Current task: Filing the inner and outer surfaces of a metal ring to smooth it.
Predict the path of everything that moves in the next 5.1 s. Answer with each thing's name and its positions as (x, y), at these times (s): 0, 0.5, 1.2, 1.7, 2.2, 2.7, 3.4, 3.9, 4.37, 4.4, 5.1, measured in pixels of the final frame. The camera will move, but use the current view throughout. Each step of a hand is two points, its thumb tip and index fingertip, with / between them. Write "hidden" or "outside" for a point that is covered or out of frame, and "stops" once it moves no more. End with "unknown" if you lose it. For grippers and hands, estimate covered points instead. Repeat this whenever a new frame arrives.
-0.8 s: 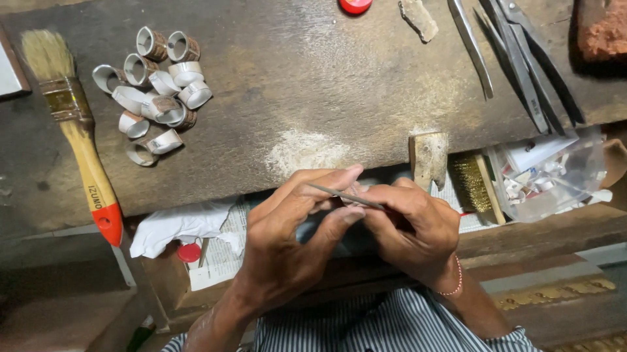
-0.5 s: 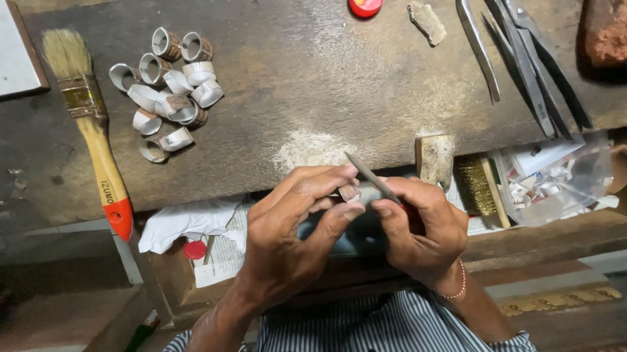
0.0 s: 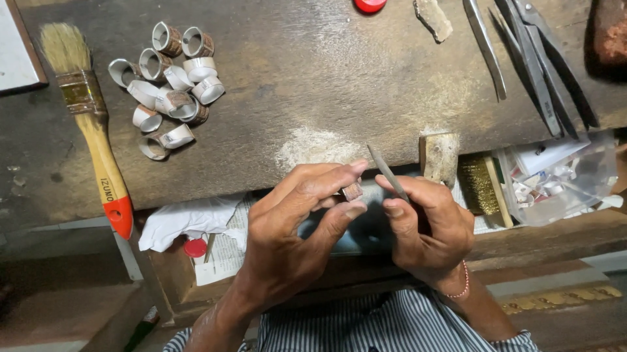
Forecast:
silver metal ring: (353, 192) (340, 188) (341, 192) (344, 191) (344, 189) (333, 177) (323, 169) (332, 178) (321, 177) (321, 178) (335, 168)
slim gray metal file: (391, 178) (383, 179) (380, 179) (375, 179) (370, 180) (375, 186) (381, 196) (381, 178) (369, 179) (369, 179) (384, 181)
left hand: (361, 205)/(357, 175) (338, 199)/(347, 164) (339, 202)/(343, 173) (338, 196)/(338, 167) (342, 196)/(339, 173) (318, 185)/(337, 156) (322, 194)/(330, 148) (340, 198)/(326, 159) (323, 177)/(324, 164) (325, 175)/(327, 167) (343, 179)/(331, 167)
right hand: (392, 199)/(391, 179) (388, 200)/(384, 178) (388, 202)/(384, 180) (383, 201)/(381, 181) (382, 203)/(379, 184) (386, 206)/(386, 187) (383, 211)/(387, 192) (385, 198)/(380, 175) (377, 204)/(369, 179) (378, 204)/(369, 179) (389, 204)/(385, 179)

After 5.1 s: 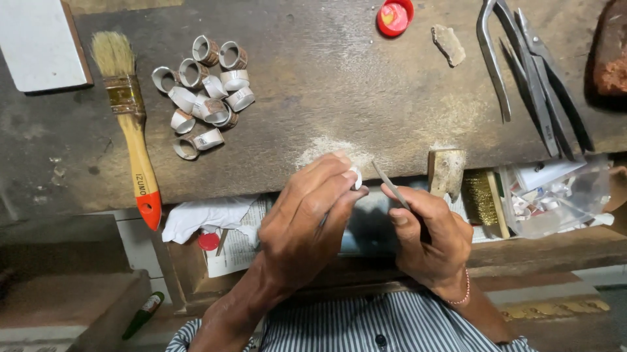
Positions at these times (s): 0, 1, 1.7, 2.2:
silver metal ring: (355, 179) (341, 176) stops
slim gray metal file: (395, 191) (376, 176) (365, 178) (358, 178)
left hand: (361, 189)/(352, 178) (342, 182)/(332, 169) (349, 190)/(351, 190) (348, 186)/(331, 176)
right hand: (398, 213)/(396, 189) (407, 214)/(391, 188) (401, 213)/(383, 186) (396, 211)/(378, 185)

